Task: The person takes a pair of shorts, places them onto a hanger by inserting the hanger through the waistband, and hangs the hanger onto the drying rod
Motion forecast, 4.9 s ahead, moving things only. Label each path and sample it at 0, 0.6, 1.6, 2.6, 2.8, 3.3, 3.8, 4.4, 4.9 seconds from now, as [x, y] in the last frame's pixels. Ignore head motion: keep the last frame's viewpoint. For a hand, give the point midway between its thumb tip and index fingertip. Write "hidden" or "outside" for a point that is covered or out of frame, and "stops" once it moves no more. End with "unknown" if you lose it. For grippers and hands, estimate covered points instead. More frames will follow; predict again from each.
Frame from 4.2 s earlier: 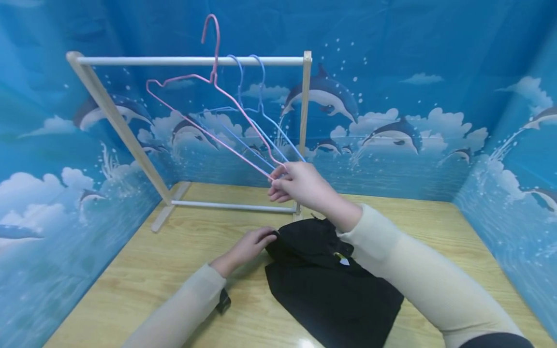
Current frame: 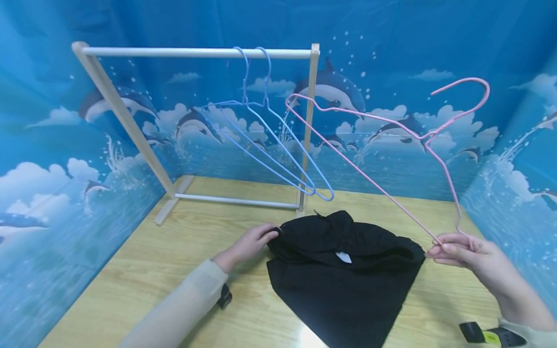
pink wire hanger: [402, 170] [415, 190] [416, 210] [403, 227] [401, 232] [396, 241] [398, 245] [397, 246] [388, 245]
left hand: [279, 232] [279, 231] [279, 227] [277, 223] [276, 221] [275, 219] stops
right hand: [438, 245] [452, 263] [467, 278] [464, 287] [467, 290] [469, 296] [471, 298] [473, 295] [470, 288]

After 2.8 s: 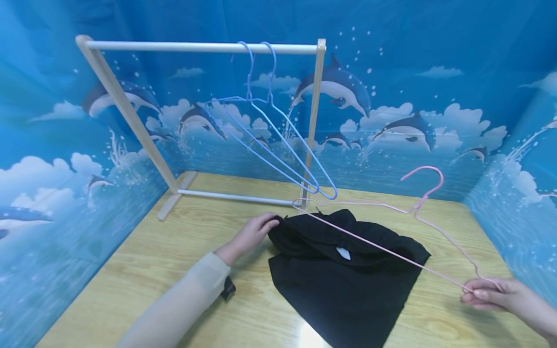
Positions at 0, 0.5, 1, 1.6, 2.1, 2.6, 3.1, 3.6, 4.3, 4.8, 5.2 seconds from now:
pink wire hanger: [405, 232] [400, 241] [401, 244] [401, 245] [391, 244] [387, 242] [388, 243] [386, 244] [383, 243] stops
left hand: [279, 219] [278, 217] [277, 216] [279, 214] [280, 214] [281, 215] [283, 215] [286, 214] [289, 217] stops
right hand: [471, 291] [473, 297] [475, 300] [477, 296] [474, 289] [465, 287] [466, 287] [466, 286] [460, 284] [456, 282] [454, 283]

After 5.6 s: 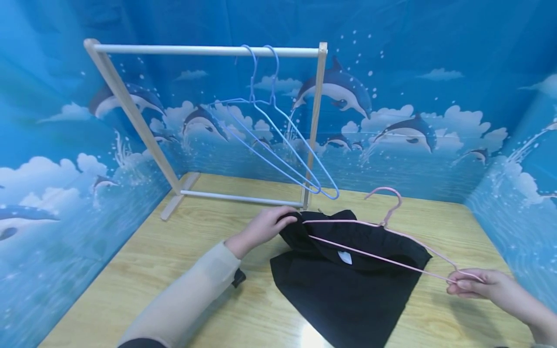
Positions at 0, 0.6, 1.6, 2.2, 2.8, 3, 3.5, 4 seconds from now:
pink wire hanger: [379, 243] [379, 242] [376, 241] [380, 242] [370, 239] [370, 240] [367, 238] [359, 237]
black garment: [348, 273] [349, 272] [348, 272] [346, 272] [341, 272] [338, 272] [334, 271] [331, 271]
left hand: [297, 217] [298, 214] [299, 213] [301, 211] [309, 214] [312, 216] [318, 220] [317, 223]
right hand: [454, 283] [453, 283] [447, 282] [458, 281] [449, 275] [447, 276] [444, 275] [443, 270]

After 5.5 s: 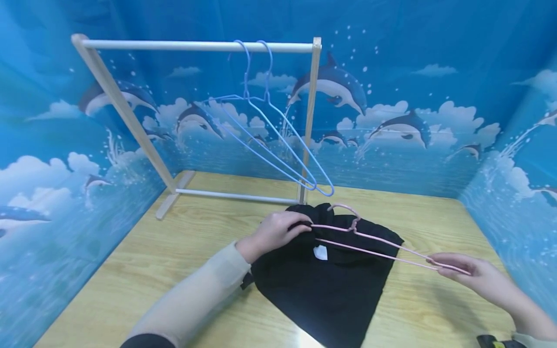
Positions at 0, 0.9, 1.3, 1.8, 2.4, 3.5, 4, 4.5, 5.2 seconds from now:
pink wire hanger: [352, 239] [348, 236] [346, 235] [346, 235] [346, 234] [344, 233] [339, 232] [335, 231] [329, 229]
right hand: [434, 263] [435, 261] [411, 254] [384, 252] [373, 250] [378, 244] [392, 242] [405, 242] [410, 245]

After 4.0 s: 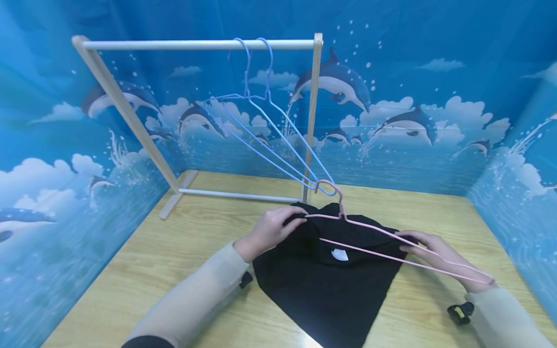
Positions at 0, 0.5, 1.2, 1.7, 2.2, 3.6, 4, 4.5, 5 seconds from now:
pink wire hanger: [343, 232] [338, 230] [332, 229] [332, 231] [331, 234] [321, 224] stops
left hand: [305, 218] [302, 217] [297, 217] [297, 218] [296, 222] [287, 220] stops
right hand: [397, 241] [410, 242] [416, 245] unknown

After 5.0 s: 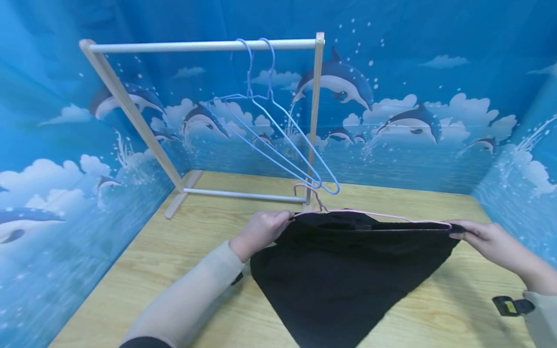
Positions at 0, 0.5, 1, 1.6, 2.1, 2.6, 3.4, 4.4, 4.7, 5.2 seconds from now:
pink wire hanger: [328, 221] [331, 221] [332, 219] [330, 217] [333, 221] [331, 220] [338, 222] [358, 216] [362, 214] [370, 214]
black garment: [343, 269] [344, 268] [344, 268] [343, 267] [343, 270] [340, 271] [338, 274] [357, 274] [361, 274] [367, 275]
left hand: [291, 221] [293, 220] [294, 214] [295, 213] [295, 214] [296, 215] [299, 212] [307, 212] stops
right hand: [452, 228] [451, 219] [444, 216] [437, 213] [426, 213] [414, 215] [407, 228] [427, 217] [432, 213] [442, 212]

